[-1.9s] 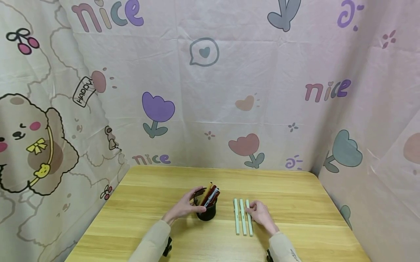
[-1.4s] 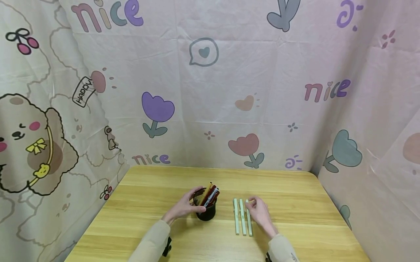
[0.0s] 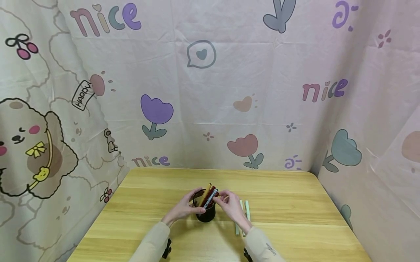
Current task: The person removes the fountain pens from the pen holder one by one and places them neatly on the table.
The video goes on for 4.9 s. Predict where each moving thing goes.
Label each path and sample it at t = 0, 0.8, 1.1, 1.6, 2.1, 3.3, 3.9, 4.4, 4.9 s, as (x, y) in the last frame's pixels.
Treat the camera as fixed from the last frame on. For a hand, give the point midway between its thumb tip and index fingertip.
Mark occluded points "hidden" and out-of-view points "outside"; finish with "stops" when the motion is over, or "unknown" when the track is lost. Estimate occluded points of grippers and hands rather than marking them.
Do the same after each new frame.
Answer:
dark red fountain pen: (209, 199) (210, 199) (212, 200) (218, 199) (226, 195) (254, 204) (258, 212) (257, 216) (256, 219)
right hand: (211, 199) (209, 199) (211, 198) (220, 196) (233, 193) (256, 199) (256, 203) (253, 209) (251, 214)

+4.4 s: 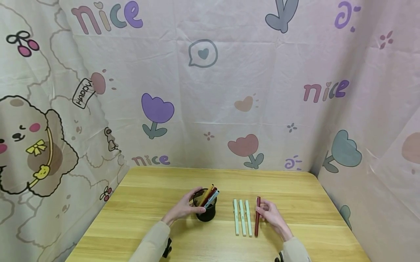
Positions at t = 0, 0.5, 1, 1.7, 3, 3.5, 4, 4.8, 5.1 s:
right hand: (253, 209) (251, 214) (251, 214) (251, 212) (251, 211) (249, 204) (224, 195) (210, 195) (210, 195)

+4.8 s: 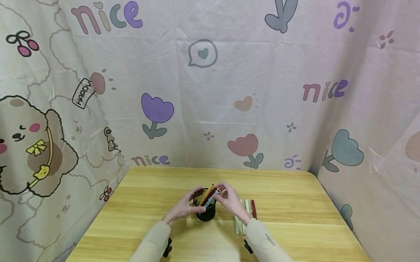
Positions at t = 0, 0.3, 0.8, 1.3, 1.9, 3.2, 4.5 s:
light blue fountain pen: (211, 199) (211, 200) (211, 200) (212, 200) (217, 197) (248, 193) (268, 213)
right hand: (210, 194) (210, 195) (209, 199) (211, 198) (221, 195) (256, 193) (265, 200)

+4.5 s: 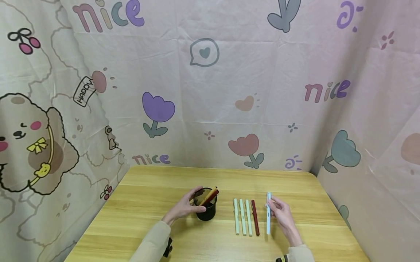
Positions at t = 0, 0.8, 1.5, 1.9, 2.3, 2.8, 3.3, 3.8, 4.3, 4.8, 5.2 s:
light blue fountain pen: (268, 213) (268, 216) (264, 217) (264, 218) (264, 220) (262, 219) (262, 218) (262, 218) (262, 215) stops
right hand: (265, 200) (263, 205) (259, 208) (257, 210) (257, 210) (257, 209) (257, 209) (257, 209) (258, 206) (224, 197) (211, 197)

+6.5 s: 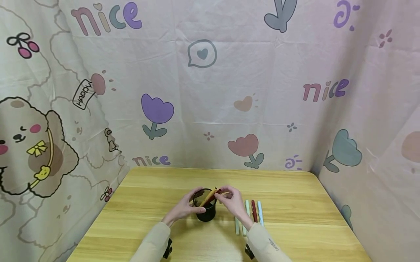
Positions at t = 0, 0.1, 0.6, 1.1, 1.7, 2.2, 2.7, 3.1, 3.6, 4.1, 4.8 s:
dark red fountain pen: (211, 199) (212, 198) (216, 197) (223, 193) (230, 191) (241, 193) (253, 198) (264, 203) (270, 210) (273, 216) (271, 218)
right hand: (212, 196) (213, 195) (219, 192) (227, 189) (234, 189) (247, 191) (259, 195) (268, 198) (270, 202) (271, 205) (268, 209)

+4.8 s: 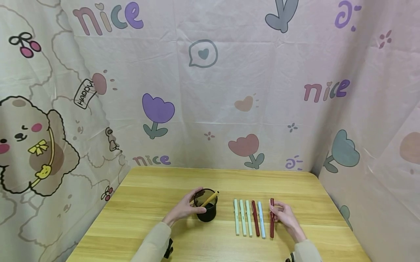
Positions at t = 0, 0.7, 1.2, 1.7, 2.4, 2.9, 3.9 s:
right hand: (268, 209) (264, 214) (264, 213) (264, 214) (255, 203) (211, 196) (212, 197)

